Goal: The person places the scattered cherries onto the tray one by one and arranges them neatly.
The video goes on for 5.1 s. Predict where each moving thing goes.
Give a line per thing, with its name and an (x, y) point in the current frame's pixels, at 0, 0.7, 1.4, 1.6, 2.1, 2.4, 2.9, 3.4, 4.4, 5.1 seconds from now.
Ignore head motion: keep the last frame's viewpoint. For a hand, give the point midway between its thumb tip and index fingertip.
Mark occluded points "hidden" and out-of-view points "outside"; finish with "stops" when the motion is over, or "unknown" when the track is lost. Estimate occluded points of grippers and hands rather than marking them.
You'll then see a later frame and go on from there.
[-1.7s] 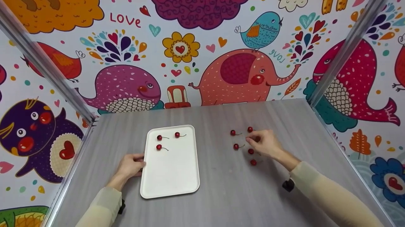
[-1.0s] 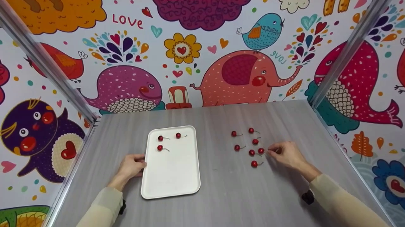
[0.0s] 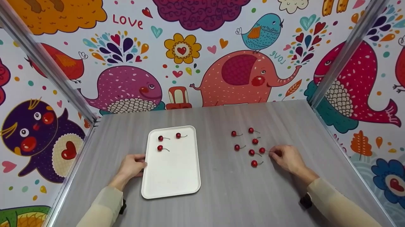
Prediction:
red cherry with stem: (262, 150) (263, 149) (250, 144) (246, 142) (231, 140) (222, 139) (210, 137) (196, 137) (178, 147) (179, 147)
right hand: (269, 157) (270, 152) (260, 147) (255, 146) (240, 142) (231, 141) (218, 139) (204, 140) (184, 147) (186, 148)

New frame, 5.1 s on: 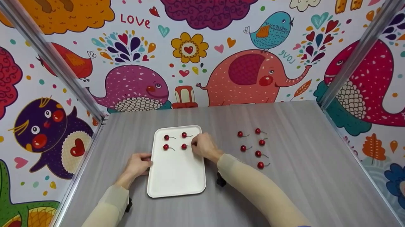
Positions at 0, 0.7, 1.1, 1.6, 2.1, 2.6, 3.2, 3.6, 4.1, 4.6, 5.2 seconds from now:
right hand: (192, 148) (193, 148) (196, 145) (206, 147) (224, 147) (243, 149) (259, 153) (268, 157) (264, 158) stops

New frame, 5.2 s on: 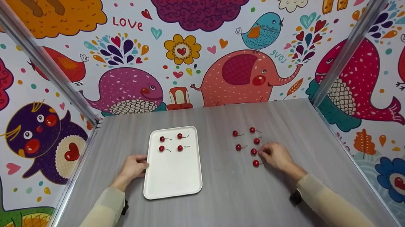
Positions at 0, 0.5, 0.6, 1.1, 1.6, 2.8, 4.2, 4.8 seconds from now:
red cherry with stem: (254, 151) (252, 150) (251, 151) (243, 150) (232, 149) (197, 149) (167, 158) (161, 161)
right hand: (259, 157) (257, 156) (256, 156) (249, 155) (237, 154) (203, 153) (174, 160) (167, 163)

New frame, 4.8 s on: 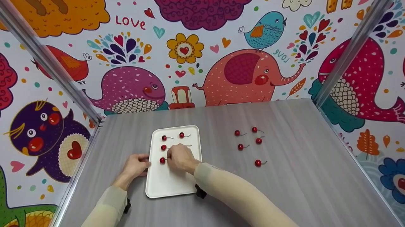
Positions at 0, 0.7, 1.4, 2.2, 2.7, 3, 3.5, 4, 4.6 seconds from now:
right hand: (169, 162) (169, 163) (169, 162) (174, 158) (193, 156) (211, 154) (243, 152) (265, 160) (263, 166)

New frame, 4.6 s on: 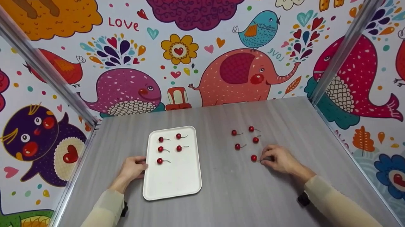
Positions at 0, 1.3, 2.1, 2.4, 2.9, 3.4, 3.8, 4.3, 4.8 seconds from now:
red cherry with stem: (254, 158) (249, 156) (228, 148) (215, 148) (200, 150) (187, 153) (183, 157) (180, 157) (178, 159)
right hand: (260, 165) (256, 155) (236, 151) (224, 150) (208, 151) (193, 153) (188, 155) (187, 158) (186, 160)

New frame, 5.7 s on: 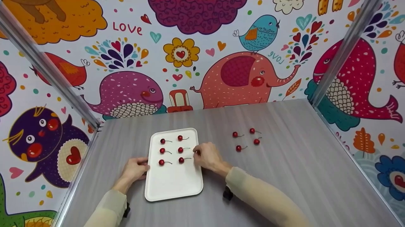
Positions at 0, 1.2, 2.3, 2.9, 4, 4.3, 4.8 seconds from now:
red cherry with stem: (256, 142) hidden (256, 142) (255, 138) (242, 141) (235, 142) (218, 146)
right hand: (194, 156) (236, 141) (260, 141) (261, 143) (250, 146) (242, 147) (225, 151)

